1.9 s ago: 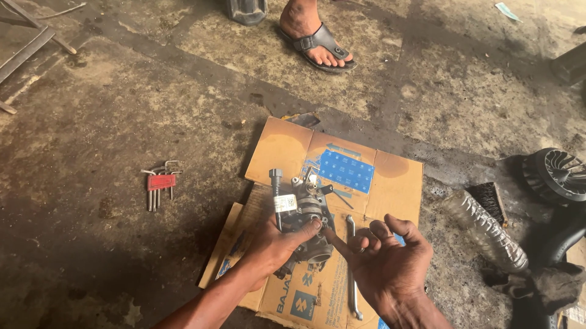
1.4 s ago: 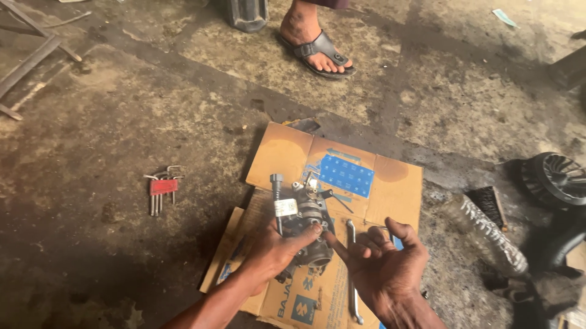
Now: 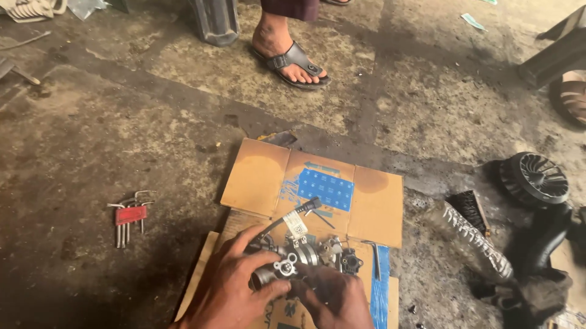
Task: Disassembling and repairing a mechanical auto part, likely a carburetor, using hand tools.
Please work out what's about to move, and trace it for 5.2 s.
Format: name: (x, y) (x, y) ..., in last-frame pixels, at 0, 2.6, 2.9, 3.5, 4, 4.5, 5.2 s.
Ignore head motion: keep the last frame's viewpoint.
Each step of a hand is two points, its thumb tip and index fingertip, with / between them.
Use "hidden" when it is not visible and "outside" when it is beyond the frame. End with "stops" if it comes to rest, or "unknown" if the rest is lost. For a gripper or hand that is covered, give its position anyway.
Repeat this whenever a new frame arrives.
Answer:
metal throttle body (carburetor): (295, 259) (293, 261) (296, 263) (300, 267) (299, 264) (298, 267) (294, 243)
black plastic sensor: (351, 262) hidden (343, 296) (324, 288) (303, 290) (300, 293) (290, 254)
left hand: (284, 290)/(276, 263) (291, 310)/(280, 287) (296, 313)/(283, 290) (302, 317)/(290, 291) (295, 315)/(286, 288) (308, 317)/(290, 287) (287, 272)/(286, 245)

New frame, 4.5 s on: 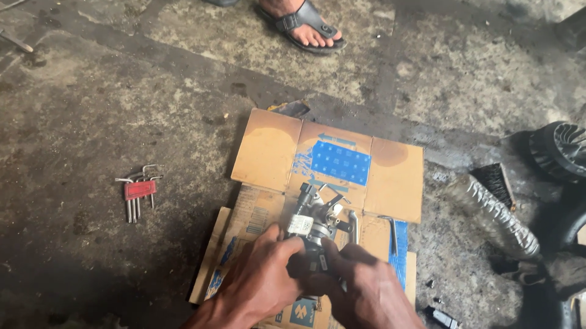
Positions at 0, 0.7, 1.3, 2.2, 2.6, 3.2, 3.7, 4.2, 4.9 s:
metal throttle body (carburetor): (314, 236) (310, 212) (303, 206) (301, 206) (297, 205) (300, 210) (307, 210) (315, 213) (304, 208)
black plastic sensor: (316, 261) (307, 223) (297, 223) (308, 217) (302, 214) (307, 216) (314, 218) (324, 221) (313, 218)
small metal screw: (430, 284) (430, 284) (430, 284) (430, 284) (430, 284) (432, 290) (429, 266) (349, 221) (321, 207)
left hand: (326, 286)/(306, 256) (302, 241)/(301, 214) (305, 246)/(290, 212) (301, 232)/(292, 235) (291, 222)/(283, 210) (297, 221)/(296, 202) (301, 223)/(298, 203) (313, 228)/(312, 207) (305, 222)/(302, 200)
right hand: (326, 282)/(324, 240) (310, 240)/(311, 216) (316, 248)/(306, 208) (316, 215)/(314, 218) (387, 242)/(378, 235) (436, 292)/(431, 287) (432, 273)/(425, 267) (353, 219)/(346, 222) (329, 213)/(320, 205)

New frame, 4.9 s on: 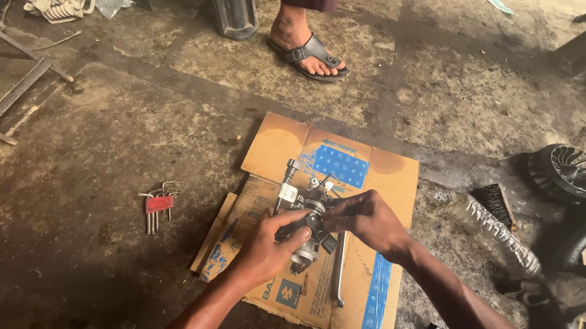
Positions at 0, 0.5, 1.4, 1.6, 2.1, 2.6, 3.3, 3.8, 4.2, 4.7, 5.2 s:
left hand: (310, 233)/(308, 213) (310, 232)/(308, 214) (309, 233)/(307, 216) (308, 233)/(307, 216) (308, 234)/(307, 215) (307, 234)/(308, 214) (307, 245)/(306, 214) (308, 248)/(308, 215) (306, 245)/(308, 214) (306, 248)/(309, 212) (308, 239)/(300, 229)
right hand: (333, 225)/(325, 217) (331, 222)/(331, 211) (329, 217)/(325, 192) (331, 218)/(325, 188) (325, 222)/(318, 191) (348, 221)/(343, 211) (319, 239)/(310, 233) (315, 247)/(311, 238) (312, 242)/(315, 236) (310, 240)/(320, 237) (325, 228)/(321, 221)

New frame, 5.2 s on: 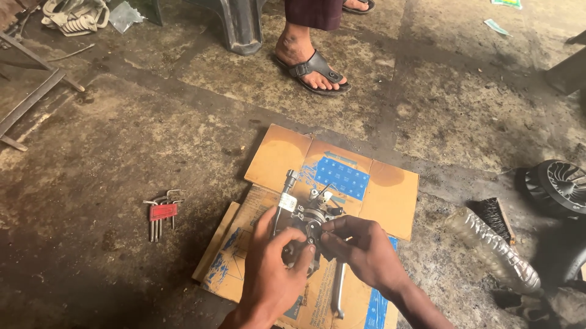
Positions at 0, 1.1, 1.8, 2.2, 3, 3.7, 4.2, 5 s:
metal throttle body (carburetor): (309, 226) (315, 216) (314, 226) (316, 214) (312, 218) (313, 221) (320, 221) (319, 221)
black plastic sensor: (314, 234) hidden hidden hidden hidden (319, 240) (324, 247) (322, 247)
left hand: (311, 251)/(302, 241) (315, 244)/(318, 232) (306, 237)/(328, 239) (313, 235)/(342, 229) (332, 246)/(353, 224) (308, 260)/(323, 224) (310, 247)/(337, 227) (317, 247)/(339, 230)
right hand: (327, 239)/(324, 233) (333, 241)/(327, 236) (338, 245)/(336, 244) (342, 249)/(337, 247) (345, 247)/(349, 245) (333, 251)/(328, 243) (329, 273)/(325, 251) (342, 280)/(325, 252)

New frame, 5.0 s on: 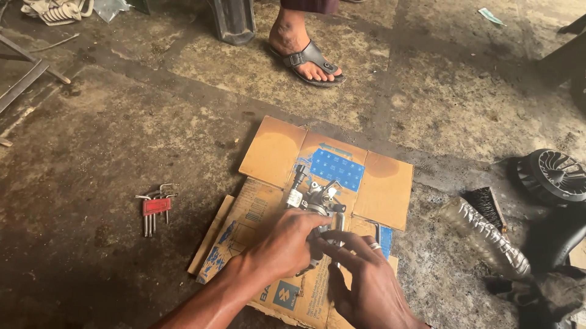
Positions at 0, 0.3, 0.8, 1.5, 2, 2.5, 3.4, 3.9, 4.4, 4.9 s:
black plastic sensor: (318, 241) (320, 238) (326, 238) (331, 241) (325, 237) (326, 234) (327, 236) (330, 237) (331, 239) (332, 243)
left hand: (312, 241)/(334, 224) (317, 246)/(331, 232) (324, 256)/(329, 225) (337, 261)/(334, 234) (328, 256)/(328, 234) (329, 254)/(328, 226) (332, 255)/(328, 227) (334, 256)/(329, 228) (328, 245)/(333, 218) (318, 240)/(314, 241)
right hand: (337, 273)/(320, 246) (331, 259)/(318, 238) (358, 252)/(334, 235) (340, 234)/(337, 231) (337, 233)/(349, 233) (334, 234)/(349, 232) (342, 230)/(339, 229) (345, 222)/(348, 221) (552, 82)/(511, 90) (489, 151)/(472, 151)

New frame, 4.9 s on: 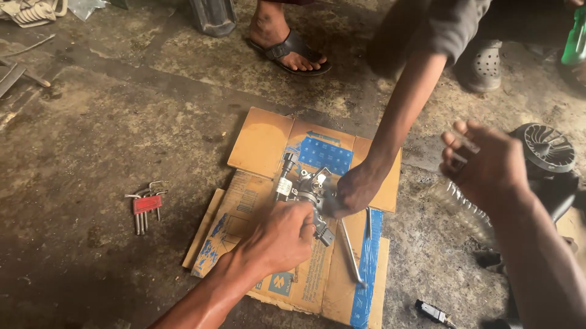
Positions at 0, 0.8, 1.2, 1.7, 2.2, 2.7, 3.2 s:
left hand: (308, 228)/(304, 229) (313, 236)/(309, 232) (301, 233)/(312, 230) (311, 239)/(321, 204) (310, 242)/(324, 211) (316, 243)/(319, 222) (315, 240)/(319, 220)
right hand: (472, 130)/(456, 131) (321, 251)/(319, 220) (321, 250)/(323, 223) (319, 245)/(317, 235) (323, 244)/(322, 237) (318, 232)/(321, 226) (328, 232)/(325, 225)

